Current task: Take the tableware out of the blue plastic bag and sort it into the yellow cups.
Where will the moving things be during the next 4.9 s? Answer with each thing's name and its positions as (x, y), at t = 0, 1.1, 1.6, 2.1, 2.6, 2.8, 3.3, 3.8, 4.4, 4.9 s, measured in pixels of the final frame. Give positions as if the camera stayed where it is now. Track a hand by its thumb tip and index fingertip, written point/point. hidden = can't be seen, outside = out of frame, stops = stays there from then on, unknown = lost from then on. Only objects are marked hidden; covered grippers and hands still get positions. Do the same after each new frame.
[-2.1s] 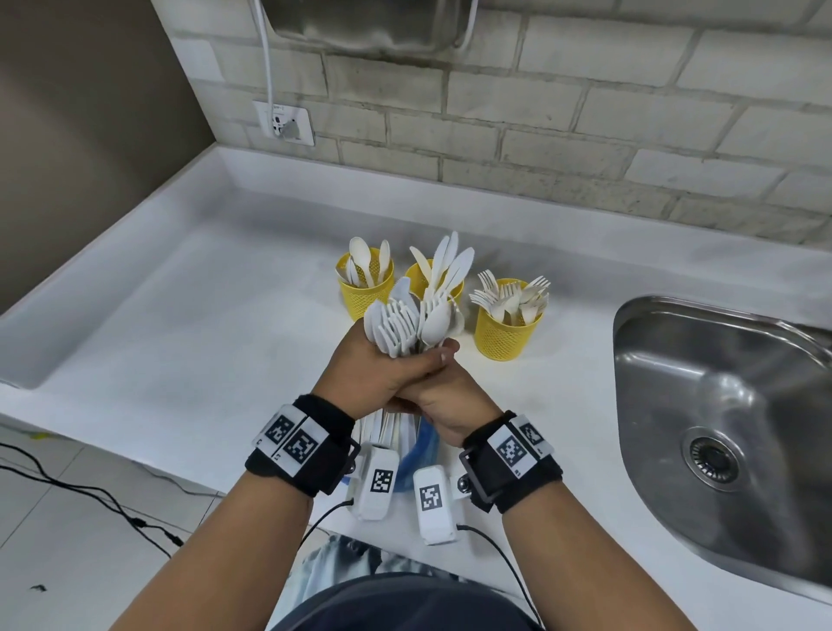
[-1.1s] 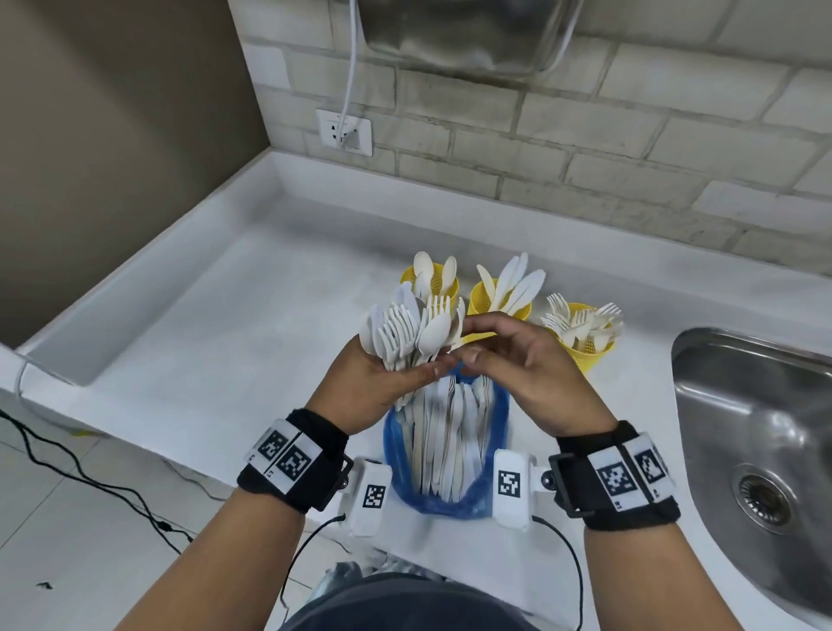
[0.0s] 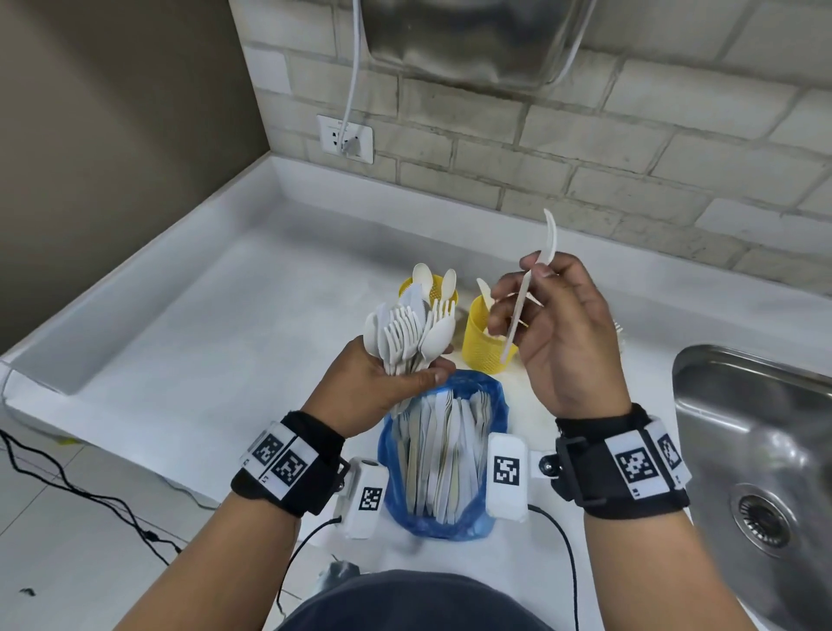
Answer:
bunch of white plastic spoons and mixed cutlery: (408, 337) (410, 339) (416, 320) (421, 322) (422, 325) (426, 327) (423, 323) (430, 318) (425, 324) (419, 313)
bunch of white plastic forks: (530, 278) (524, 265) (485, 276) (539, 266) (500, 268) (514, 262) (519, 264) (532, 260) (599, 269) (539, 248)
left hand: (444, 370)/(444, 351) (437, 372)/(440, 363) (432, 344)/(428, 355) (449, 350)/(444, 345) (459, 356)/(455, 345) (460, 363)/(461, 355) (452, 349)/(445, 366) (453, 346)/(450, 345) (457, 350)/(452, 363) (450, 335)/(442, 356)
right hand: (532, 272)/(524, 271) (502, 274)/(498, 271) (460, 278)/(450, 304) (542, 257)/(512, 268) (478, 296)/(476, 309) (487, 297)/(486, 303) (484, 271)/(477, 277) (505, 262)/(485, 262) (629, 247)/(582, 262) (518, 254)/(492, 281)

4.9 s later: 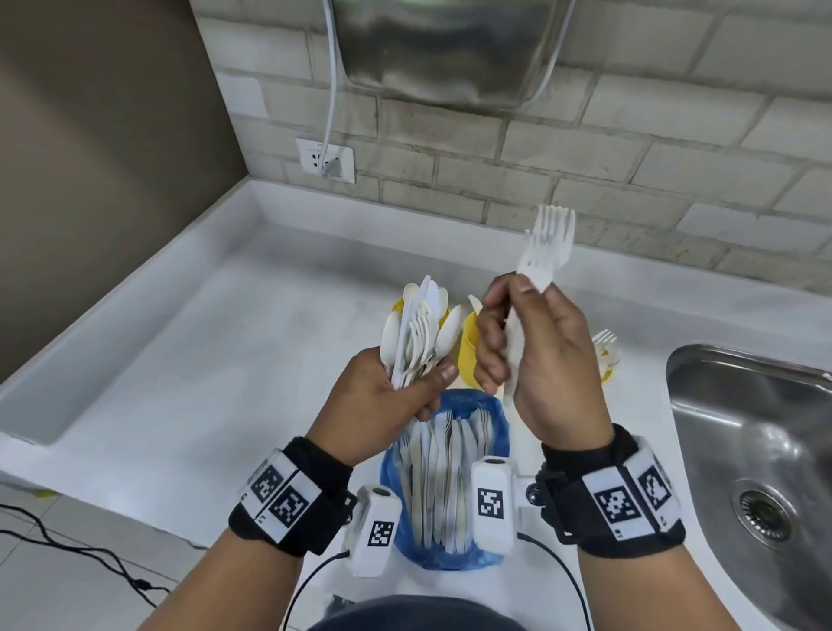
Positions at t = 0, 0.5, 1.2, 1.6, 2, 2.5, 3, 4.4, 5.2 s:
bunch of white plastic spoons and mixed cutlery: (416, 342) (401, 335) (400, 334) (410, 338) (408, 335) (407, 331) (413, 328) (431, 329) (367, 359)
bunch of white plastic forks: (536, 273) (468, 309) (454, 313) (480, 307) (499, 306) (500, 312) (549, 278) (537, 328) (561, 291)
left hand: (450, 363)/(443, 384) (423, 357)/(430, 367) (433, 349)/(433, 361) (445, 358)/(450, 340) (439, 358)/(442, 344) (437, 362)/(441, 366) (434, 343)/(441, 351) (446, 352)/(438, 344) (390, 322)/(400, 375)
right hand: (515, 279)/(490, 308) (422, 345)/(430, 336) (425, 344)/(434, 351) (456, 326)/(452, 337) (459, 312)/(462, 324) (464, 305)/(449, 328) (505, 275)/(496, 318) (522, 293)/(510, 297) (475, 280)/(503, 325)

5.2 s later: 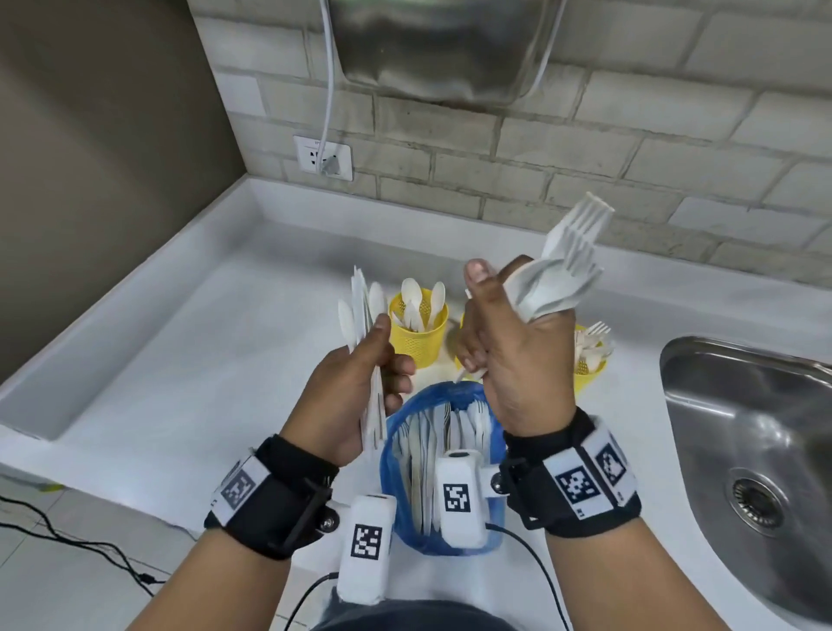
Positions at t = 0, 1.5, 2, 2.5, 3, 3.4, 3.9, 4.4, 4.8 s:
bunch of white plastic spoons and mixed cutlery: (367, 349) (436, 364) (467, 358) (480, 342) (496, 346) (534, 349) (552, 357) (551, 356) (540, 358)
bunch of white plastic forks: (551, 278) (718, 349) (666, 343) (638, 338) (648, 346) stops
left hand: (388, 314)/(398, 364) (463, 345)/(455, 389) (499, 349)/(483, 393) (510, 340)/(494, 378) (525, 342)/(511, 385) (560, 355)/(554, 392) (571, 356)/(590, 392) (569, 357)/(605, 390) (565, 368)/(581, 380)
right hand: (470, 270)/(497, 312) (644, 324)/(636, 340) (595, 330)/(587, 354) (574, 348)/(579, 358) (589, 331)/(572, 305) (588, 337)/(572, 305) (568, 329)/(561, 293) (582, 318)/(560, 300) (574, 307)/(560, 304)

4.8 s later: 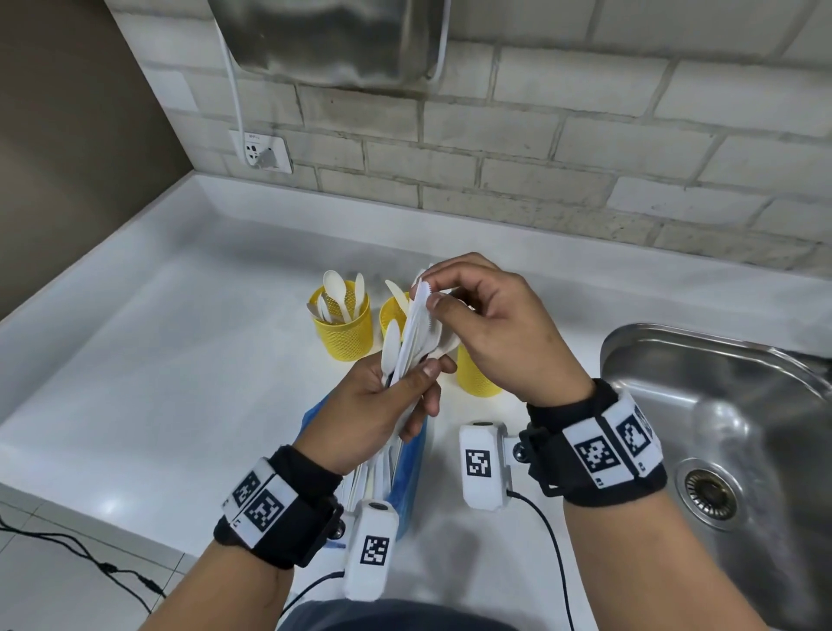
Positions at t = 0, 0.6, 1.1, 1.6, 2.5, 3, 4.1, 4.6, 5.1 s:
bunch of white plastic spoons and mixed cutlery: (407, 349) (411, 351) (415, 351) (425, 351) (431, 358) (432, 364) (392, 332) (398, 333) (404, 321)
bunch of white plastic knives: (415, 323) (420, 325) (425, 327) (438, 315) (464, 290) (586, 260) (463, 284) (452, 283) (487, 269)
left hand: (429, 358)/(452, 370) (435, 365)/(456, 378) (435, 368)/(456, 380) (436, 372)/(456, 385) (440, 378)/(458, 391) (436, 380)/(454, 396) (410, 339)/(424, 357) (419, 339)/(429, 332) (413, 331)/(430, 335)
right hand: (434, 296)/(421, 293) (435, 296)/(417, 293) (438, 288)/(424, 281) (464, 265)/(452, 258) (453, 286)/(435, 313) (608, 228)/(574, 245) (424, 304)/(425, 322) (417, 302)/(406, 323) (447, 283)/(439, 295)

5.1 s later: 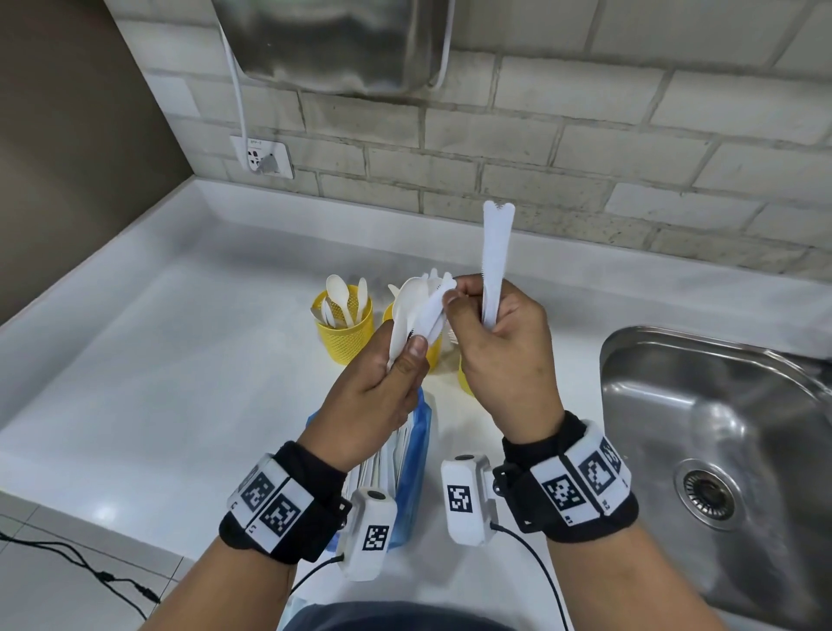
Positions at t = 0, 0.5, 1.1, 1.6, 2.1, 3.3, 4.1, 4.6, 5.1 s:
bunch of white plastic spoons and mixed cutlery: (412, 325) (406, 325) (409, 320) (418, 317) (408, 329) (366, 322) (384, 358) (374, 347) (370, 345)
bunch of white plastic knives: (494, 273) (470, 287) (528, 276) (644, 278) (522, 276) (600, 249) (464, 282) (498, 286) (496, 293)
left hand: (422, 335)/(438, 339) (411, 326)/(432, 348) (411, 327)/(428, 352) (428, 333)/(438, 350) (437, 350)/(438, 334) (386, 316)/(393, 355) (409, 336)/(419, 355) (410, 340)/(423, 335) (427, 355)/(422, 337)
right hand: (454, 288)/(446, 299) (436, 311)/(439, 302) (483, 290)/(470, 304) (636, 255)/(601, 265) (462, 304)/(470, 297) (557, 240)/(533, 244) (417, 294)/(426, 297) (454, 307)/(457, 339) (439, 313)/(445, 337)

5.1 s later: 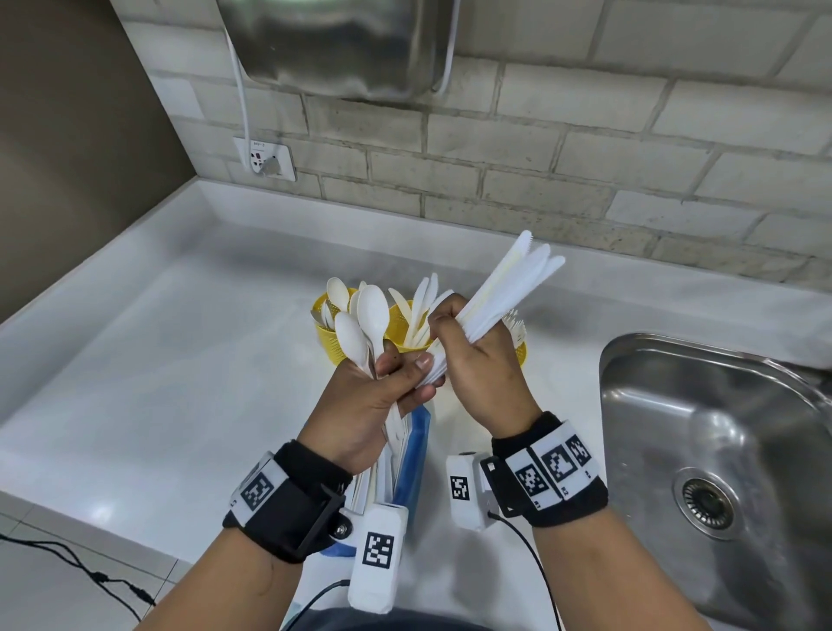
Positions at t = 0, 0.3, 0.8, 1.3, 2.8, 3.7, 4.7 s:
bunch of white plastic spoons and mixed cutlery: (369, 349) (362, 347) (345, 337) (338, 330) (389, 341) (394, 334) (302, 261)
bunch of white plastic knives: (497, 299) (492, 307) (503, 305) (452, 277) (430, 284) stops
left hand: (426, 359)/(421, 342) (422, 364)/(415, 366) (395, 346)/(402, 349) (372, 333)/(351, 365) (426, 361)/(417, 361) (402, 362)/(405, 343) (323, 266)/(302, 253)
right hand: (439, 318)/(445, 342) (460, 295)/(452, 317) (499, 268)/(485, 304) (442, 246)/(438, 281) (401, 310)/(409, 325) (410, 319)/(392, 306) (382, 321)/(378, 290)

